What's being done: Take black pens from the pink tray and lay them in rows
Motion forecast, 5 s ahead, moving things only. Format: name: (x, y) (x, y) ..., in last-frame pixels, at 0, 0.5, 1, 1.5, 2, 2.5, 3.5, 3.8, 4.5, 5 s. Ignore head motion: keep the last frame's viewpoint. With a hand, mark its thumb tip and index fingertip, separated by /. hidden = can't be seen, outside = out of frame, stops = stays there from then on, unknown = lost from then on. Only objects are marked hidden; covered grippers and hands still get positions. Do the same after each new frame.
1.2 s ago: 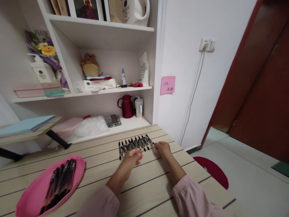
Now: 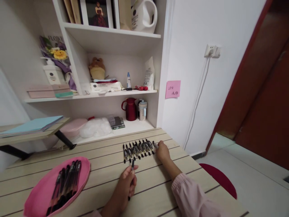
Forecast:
clear pen cap with black clip: hidden (153, 145) (153, 145) (153, 145) (153, 145) (153, 145) (153, 145) (153, 145) (154, 142) (142, 150)
left hand: (137, 170)/(137, 167) (139, 172)/(140, 169) (139, 172)/(141, 169) (139, 172)/(141, 169) (139, 174)/(142, 169) (140, 173)/(142, 169) (140, 172)/(142, 168) (140, 172)/(142, 168) (136, 168)/(139, 172) (136, 169)/(139, 173)
right hand: (159, 149)/(158, 146) (142, 151)/(141, 151) (139, 155)/(140, 155) (137, 159)/(137, 159) (136, 159)/(140, 162) (138, 160)/(137, 161) (138, 160)/(138, 161) (138, 160)/(137, 161) (156, 144)/(155, 142) (142, 147)/(143, 146)

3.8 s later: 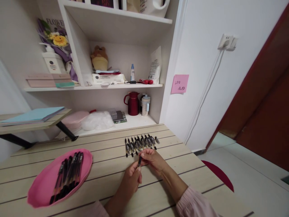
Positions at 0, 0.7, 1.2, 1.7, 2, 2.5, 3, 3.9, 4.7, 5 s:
black gel pen: (138, 167) (137, 167) (137, 169) (137, 170) (137, 171) (133, 170) (57, 173) (57, 181) stops
black gel pen: hidden hidden hidden hidden hidden hidden (150, 144) (152, 142) (123, 156) (123, 159)
clear pen cap with black clip: (157, 140) (156, 137) (146, 145) (140, 156) (139, 157) (135, 156) (62, 159) hidden hidden hidden
left hand: (143, 167)/(144, 162) (139, 163)/(141, 167) (139, 164)/(142, 167) (140, 166)/(142, 168) (140, 168)/(142, 171) (137, 165)/(139, 164) (65, 166)/(65, 170) (129, 163)/(131, 162) (126, 157)/(126, 155) (125, 159)/(126, 158)
right hand: (141, 155)/(140, 156) (158, 139)/(157, 137) (145, 142)/(146, 141) (138, 155)/(140, 153) (137, 157)/(139, 155) (143, 148)/(142, 152) (147, 146)/(146, 151) (156, 146)/(157, 148) (131, 165)/(133, 167) (156, 142)/(156, 141)

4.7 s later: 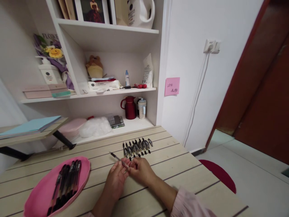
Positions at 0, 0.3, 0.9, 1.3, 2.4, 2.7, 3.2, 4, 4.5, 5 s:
black gel pen: (120, 161) (120, 164) (125, 165) (131, 168) (131, 169) (132, 168) (132, 168) (132, 168) (131, 167) (130, 167)
left hand: (124, 162)/(124, 159) (123, 164)/(124, 163) (127, 165)/(130, 168) (132, 169)/(134, 174) stops
right hand: (129, 169)/(131, 171) (153, 144)/(153, 143) (155, 148)/(154, 145) (140, 149)/(141, 148) (137, 156)/(140, 158) (138, 155)/(140, 157) (138, 154)/(138, 155) (137, 156)/(139, 156) (147, 141)/(146, 146) (152, 144)/(152, 143)

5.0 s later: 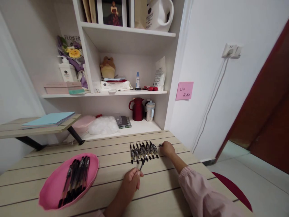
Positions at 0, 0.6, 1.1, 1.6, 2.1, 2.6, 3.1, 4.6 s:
black gel pen: (140, 169) (141, 169) (142, 169) (141, 170) (87, 160) (71, 176) (67, 185) (67, 185)
black gel pen: hidden hidden hidden hidden hidden (154, 151) (155, 149) (140, 170)
clear pen cap with black clip: (161, 145) (152, 151) (147, 160) (145, 164) (90, 149) (73, 167) hidden hidden
left hand: (141, 171)/(143, 177) (142, 172)/(143, 178) (142, 173)/(144, 178) (141, 172)/(142, 178) (88, 162)/(89, 163) (79, 170)/(76, 177) (115, 164)/(117, 165) (143, 172)/(144, 178)
right hand: (161, 148)/(161, 147) (151, 150)/(151, 148) (143, 160)/(145, 158) (143, 160)/(144, 162) (150, 155)/(148, 158) (163, 148)/(162, 151) (159, 157)/(160, 158) (153, 150)/(153, 150)

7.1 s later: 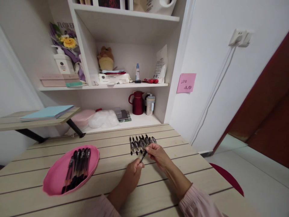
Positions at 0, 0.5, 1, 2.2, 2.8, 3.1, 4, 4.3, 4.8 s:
black gel pen: (141, 161) (141, 160) (141, 161) (138, 159) (139, 159) (139, 159) (140, 159) (138, 156) (68, 165)
clear pen cap with black clip: (154, 140) (154, 140) (154, 140) (154, 137) (153, 138) (148, 143) (144, 151) (142, 150) (69, 154)
left hand: (143, 164)/(144, 170) (143, 164)/(144, 170) (143, 165)/(143, 170) (141, 163)/(142, 167) (141, 161)/(142, 167) (142, 162)/(143, 167) (142, 163)/(143, 168) (138, 161)/(140, 164) (68, 165)/(69, 171)
right hand: (146, 148)/(148, 150) (145, 151)/(144, 149) (146, 151)/(148, 152) (155, 137)/(155, 136) (153, 137)/(155, 138) (149, 140)/(151, 139) (142, 149)/(143, 151) (151, 144)/(148, 145) (157, 141)/(154, 144)

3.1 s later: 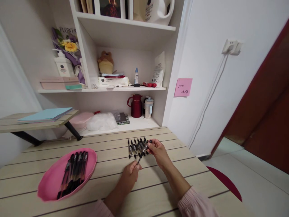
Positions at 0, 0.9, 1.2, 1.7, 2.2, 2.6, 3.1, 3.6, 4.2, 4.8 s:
black gel pen: (138, 162) (138, 162) (137, 159) (65, 168) (65, 169) (65, 169) hidden hidden hidden hidden
black gel pen: hidden hidden hidden (147, 145) (147, 145) (147, 145) (147, 145) (147, 140) (126, 158) (135, 160)
clear pen cap with black clip: (147, 146) (142, 154) (140, 153) (67, 157) (66, 163) (66, 163) hidden hidden hidden hidden
left hand: (141, 165)/(141, 171) (140, 166)/(141, 171) (136, 164)/(138, 167) (65, 169)/(65, 175) (66, 172)/(65, 179) (65, 167)/(64, 174) (78, 157)/(78, 157) (105, 156)/(106, 153) (129, 157)/(127, 160) (137, 161)/(137, 162)
right hand: (148, 143)/(149, 142) (141, 152)/(142, 154) (149, 147)/(146, 148) (155, 144)/(152, 147) (160, 145)/(160, 148) (156, 150)/(155, 153) (151, 151)/(153, 153) (151, 147)/(152, 151) (150, 147)/(151, 148) (153, 147)/(151, 147)

